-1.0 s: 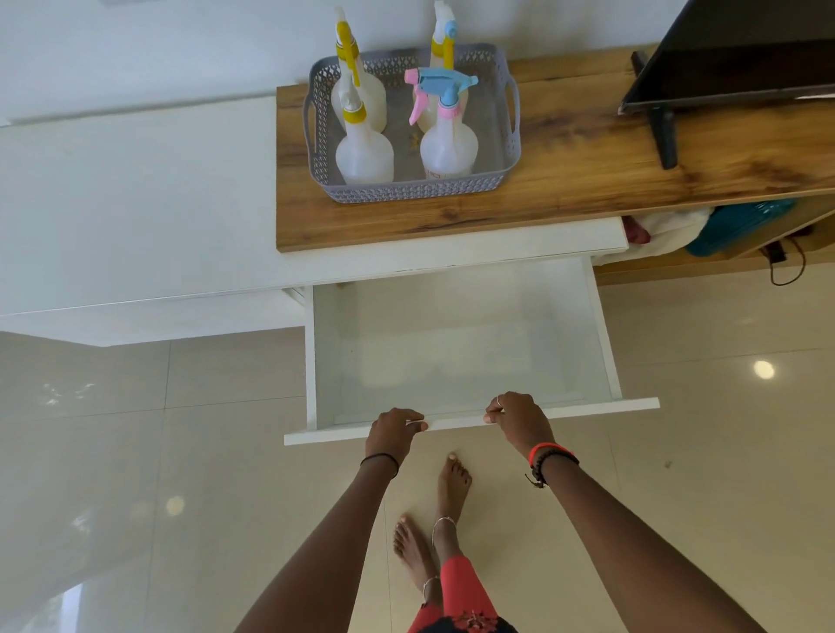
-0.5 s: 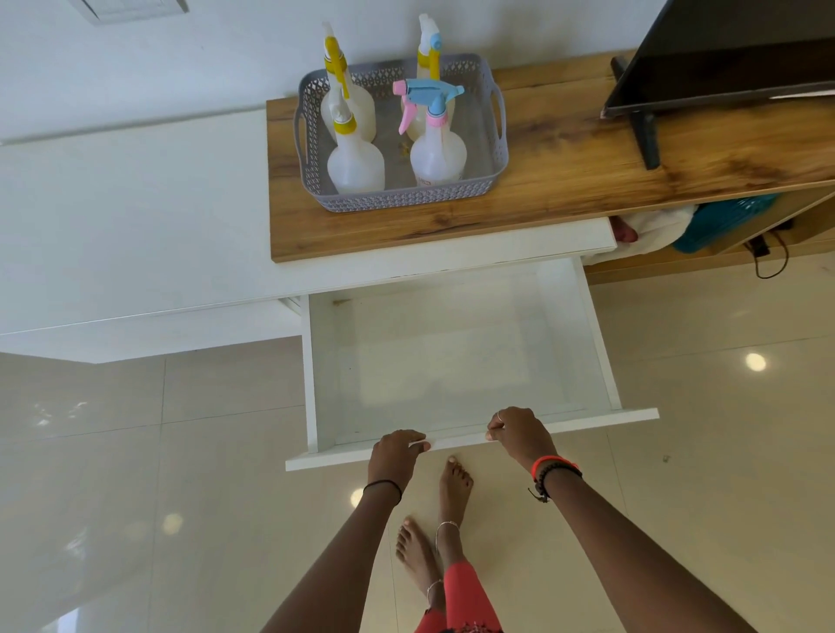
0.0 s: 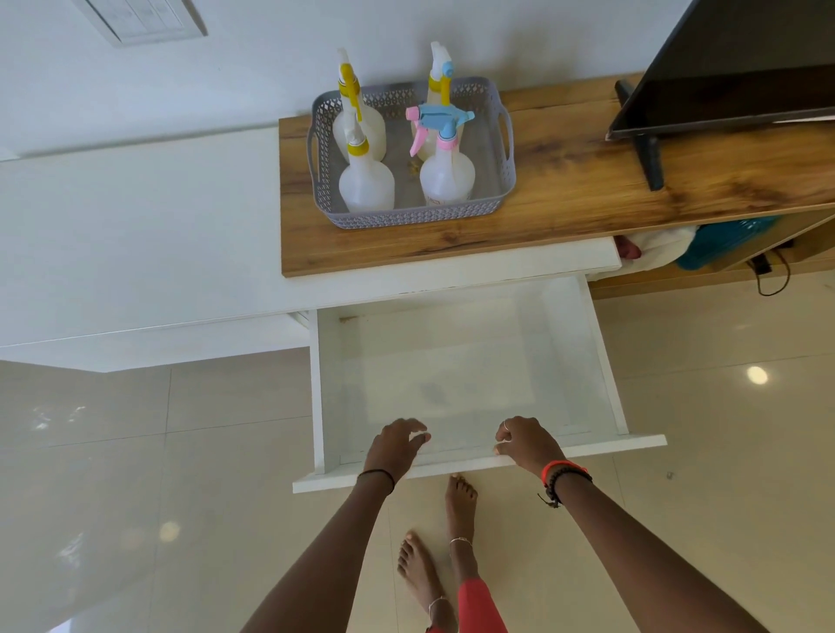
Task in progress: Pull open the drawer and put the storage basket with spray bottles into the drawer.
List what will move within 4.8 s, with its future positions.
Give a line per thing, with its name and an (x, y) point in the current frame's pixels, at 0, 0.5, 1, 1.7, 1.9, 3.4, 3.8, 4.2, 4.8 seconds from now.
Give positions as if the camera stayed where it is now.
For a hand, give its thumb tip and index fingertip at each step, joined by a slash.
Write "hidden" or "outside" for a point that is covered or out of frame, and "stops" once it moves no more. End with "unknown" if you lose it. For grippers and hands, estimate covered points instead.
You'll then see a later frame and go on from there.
gray basket with spray bottles: (411, 157) (411, 157) (412, 155) (417, 162) (420, 176) (485, 382) (485, 374) (474, 370) (460, 361)
left hand: (422, 427)/(424, 426) (291, 223)/(299, 227) (321, 179)/(326, 187) (323, 215)/(329, 207) (322, 240)/(328, 228) (377, 431)/(383, 415) (385, 420)/(390, 406) (387, 412)/(386, 400) (384, 407)/(380, 396)
right hand: (499, 442)/(501, 438) (535, 217)/(536, 222) (501, 154)/(507, 163) (522, 184)/(522, 176) (530, 198)/(527, 188) (595, 408)/(580, 384) (581, 397)/(570, 376) (558, 388)/(550, 370) (535, 378)/(529, 364)

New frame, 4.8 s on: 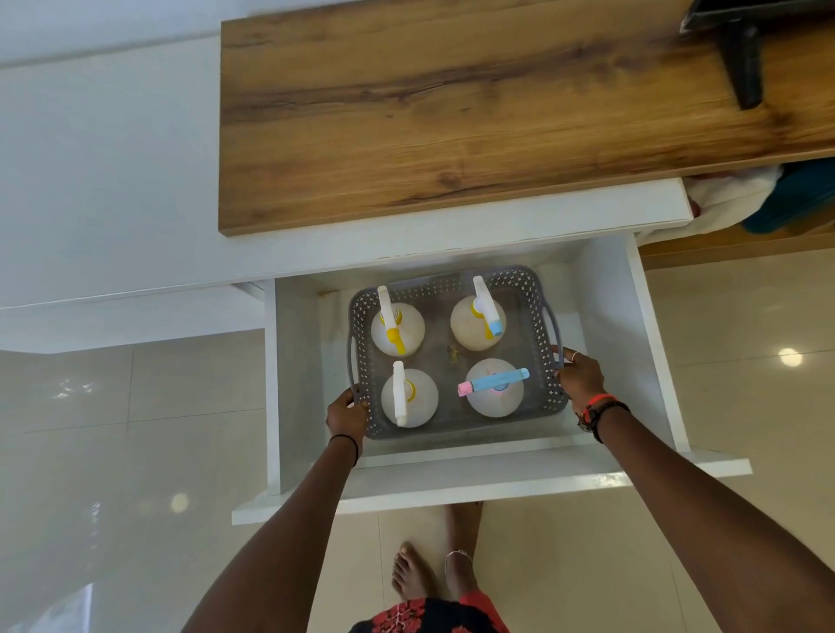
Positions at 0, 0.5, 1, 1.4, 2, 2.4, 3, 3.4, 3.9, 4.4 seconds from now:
white drawer: (472, 385) (472, 385) (472, 385) (472, 385) (468, 391) (466, 390) (459, 354) (456, 311) (457, 264) (464, 254)
gray basket with spray bottles: (455, 354) (443, 328) (429, 323) (419, 337) (419, 337) (419, 337) (419, 337) (419, 337) hidden hidden
left hand: (365, 403)/(362, 389) (367, 392)/(363, 378) (366, 394)/(364, 376) (350, 403)/(346, 392) (301, 496)/(320, 511) (309, 490)/(338, 490) (308, 415)/(334, 426) (308, 346)/(335, 355) (285, 283)/(329, 294) (291, 277)/(331, 279)
right hand: (559, 369)/(551, 350) (547, 362)/(544, 344) (538, 363)/(542, 351) (561, 382)/(555, 368) (587, 465)/(594, 453) (585, 477)/(597, 485) (586, 397)/(584, 395) (568, 329)/(575, 334) (578, 261)/(576, 262) (576, 258)/(574, 238)

